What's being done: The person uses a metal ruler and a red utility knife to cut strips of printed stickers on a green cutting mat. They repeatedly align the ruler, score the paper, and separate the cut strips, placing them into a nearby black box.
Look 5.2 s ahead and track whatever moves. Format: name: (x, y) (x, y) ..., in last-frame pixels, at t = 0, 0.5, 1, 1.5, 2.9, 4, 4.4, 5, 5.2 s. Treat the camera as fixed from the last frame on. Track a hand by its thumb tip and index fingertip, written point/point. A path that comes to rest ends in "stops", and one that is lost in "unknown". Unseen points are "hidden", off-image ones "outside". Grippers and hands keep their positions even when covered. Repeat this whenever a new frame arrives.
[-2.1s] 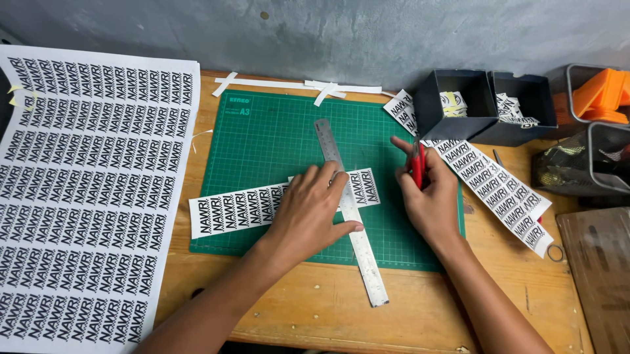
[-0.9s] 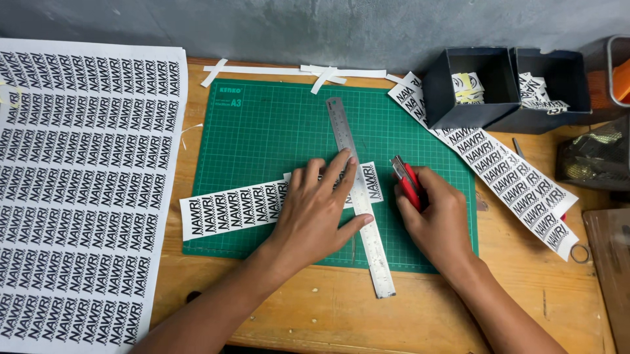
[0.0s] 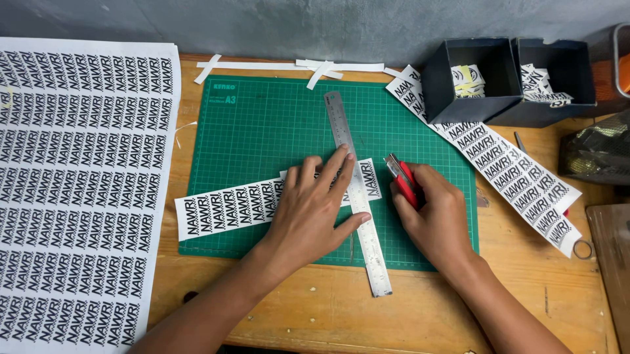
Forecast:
red utility knife: (404, 181) (401, 183) (400, 183) (400, 183) (407, 178) (405, 175) (372, 182) (371, 204) (378, 229)
single NAWRI sticker: hidden hidden hidden hidden hidden hidden hidden (365, 177) (387, 192)
left hand: (369, 218)/(351, 160) (370, 221)/(352, 163) (370, 223)/(352, 162) (370, 222)/(351, 161) (371, 224)/(351, 168) (362, 218)/(350, 173) (359, 218)/(351, 174) (362, 215)/(350, 178) (366, 216)/(350, 179)
right hand: (394, 188)/(398, 176) (393, 189)/(397, 178) (393, 191)/(396, 176) (393, 191)/(396, 172) (395, 186)/(399, 168) (403, 196)/(403, 157) (379, 204)/(375, 163) (383, 230)/(375, 181) (391, 255)/(382, 204)

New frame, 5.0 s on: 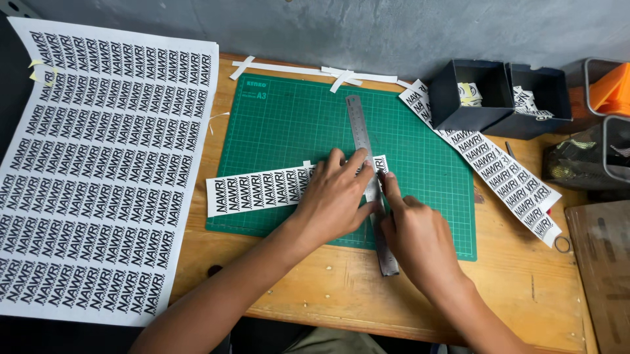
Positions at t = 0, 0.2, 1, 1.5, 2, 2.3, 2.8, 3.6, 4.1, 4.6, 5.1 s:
metal ruler: (371, 184) (371, 186) (348, 193) (347, 194) (352, 191) (364, 170) (365, 169) (365, 169) (364, 169) (360, 172) (358, 171)
red utility knife: (384, 197) (390, 219) (424, 150) (411, 153) (371, 77) (382, 99) (440, 152) (600, 99) (463, 142) (397, 167) (399, 172)
single NAWRI sticker: (381, 171) (401, 185) (369, 171) (373, 83) (371, 95) (371, 102) (415, 170) (575, 83) hidden hidden hidden
left hand: (377, 205)/(368, 171) (380, 207)/(367, 173) (352, 216)/(338, 165) (352, 215)/(338, 165) (355, 208)/(343, 162) (368, 186)/(355, 143) (395, 166)/(400, 151) (538, 149)/(562, 100) (416, 169)/(422, 159) (374, 210)/(367, 166) (373, 207)/(362, 163)
right hand: (394, 221)/(389, 177) (400, 243)/(394, 197) (419, 175)/(421, 149) (402, 171)/(408, 150) (370, 97)/(383, 87) (377, 116)/(394, 112) (412, 166)/(421, 169) (567, 97)/(582, 104) (435, 155)/(453, 156) (380, 192)/(399, 185) (380, 193)/(399, 190)

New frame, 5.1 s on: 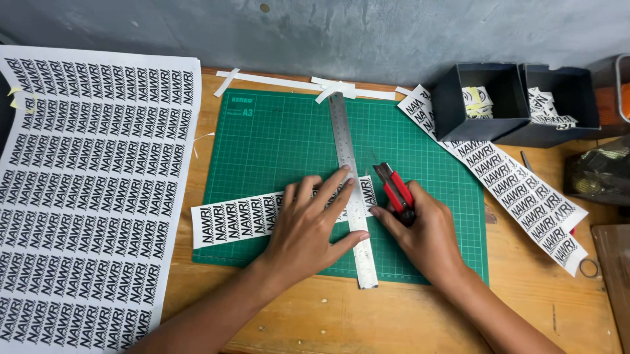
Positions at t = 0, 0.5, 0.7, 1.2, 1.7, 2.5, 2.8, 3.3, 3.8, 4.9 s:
red utility knife: (396, 191) (396, 192) (396, 192) (397, 193) (414, 183) (414, 183) (415, 183) (416, 180) (421, 179) (412, 181)
right hand: (376, 213)/(396, 211) (377, 214)/(396, 212) (376, 214)/(395, 211) (376, 212)/(397, 210) (384, 207)/(402, 206) (383, 207)/(402, 207) (385, 207)/(402, 206) (386, 202)/(401, 201) (393, 201)/(405, 199) (393, 201)/(399, 190)

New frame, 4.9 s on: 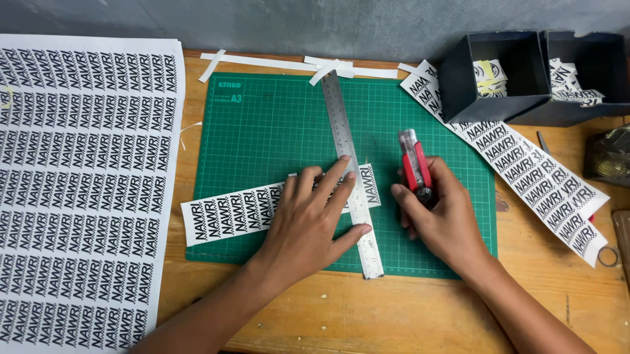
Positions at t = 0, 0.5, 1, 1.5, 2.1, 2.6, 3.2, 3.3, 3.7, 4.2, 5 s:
metal ruler: (351, 174) (349, 176) (348, 176) (349, 176) (349, 175) (349, 176) (349, 174) (350, 174) (349, 175) (339, 164) (328, 167)
red utility knife: (415, 167) (374, 186) (369, 186) (376, 218) (389, 234) (413, 177) (400, 197) (399, 196) (399, 197) (389, 179) (378, 192)
strip of NAWRI stickers: (281, 205) (281, 205) (281, 205) (281, 205) (281, 205) (281, 205) (281, 205) (281, 205) (280, 199) (273, 197) (262, 203)
left hand: (370, 227)/(351, 179) (364, 236)/(350, 179) (364, 236)/(348, 181) (368, 230)/(350, 181) (372, 232)/(351, 179) (371, 233)/(351, 179) (371, 233)/(352, 177) (372, 233)/(351, 177) (372, 233)/(351, 177) (363, 216)/(341, 163) (355, 223)/(329, 170)
right hand: (395, 190)/(402, 177) (381, 215)/(377, 168) (380, 213)/(371, 166) (385, 251)/(376, 197) (395, 267)/(388, 211) (422, 202)/(404, 157) (411, 227)/(372, 180) (400, 224)/(371, 183) (398, 223)/(371, 186) (390, 206)/(363, 171) (386, 215)/(381, 173)

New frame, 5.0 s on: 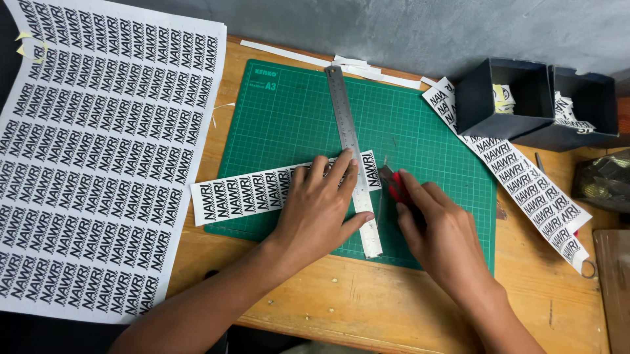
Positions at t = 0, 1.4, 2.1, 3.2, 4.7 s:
red utility knife: (397, 190) (381, 196) (381, 202) (383, 210) (404, 205)
left hand: (372, 216)/(354, 164) (370, 215)/(355, 161) (369, 214)/(354, 161) (370, 214)/(361, 161) (372, 213)/(371, 167)
right hand: (402, 211)/(401, 173) (384, 216)/(384, 179) (383, 223)/(387, 186) (388, 231)/(389, 194) (403, 222)/(397, 181)

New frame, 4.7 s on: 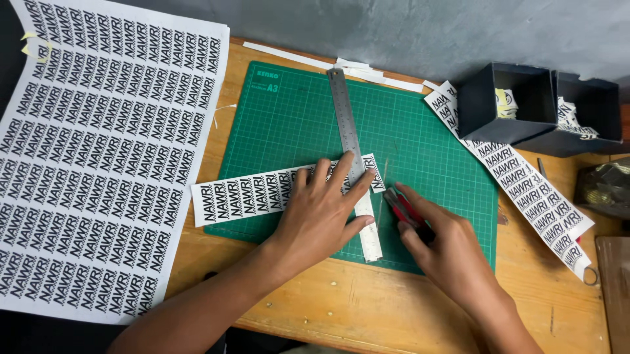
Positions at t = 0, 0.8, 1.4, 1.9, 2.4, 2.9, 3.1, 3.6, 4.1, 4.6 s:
metal ruler: (354, 164) (354, 164) (359, 166) (359, 166) (359, 166) (358, 169) (351, 173) (343, 172) stops
red utility knife: (405, 209) (410, 206) (477, 205) (498, 193) (518, 181) (401, 207) (401, 206) (394, 208) (390, 179) (388, 178)
single NAWRI sticker: (373, 173) (381, 173) (478, 126) (616, 118) hidden hidden hidden hidden hidden hidden
left hand: (372, 217)/(372, 171) (372, 214)/(388, 174) (435, 235)/(470, 147) (545, 194)/(619, 127) (491, 194)/(555, 122) (371, 227)/(362, 176) (370, 229)/(353, 179) (364, 231)/(347, 179) (364, 226)/(350, 174) (365, 226)/(350, 173)
right hand: (404, 227)/(398, 185) (402, 228)/(387, 182) (469, 206)/(471, 151) (569, 172)/(578, 133) (511, 194)/(526, 141) (397, 223)/(395, 174) (398, 223)/(395, 175) (391, 224)/(389, 174) (384, 193)/(392, 152) (393, 192)/(392, 153)

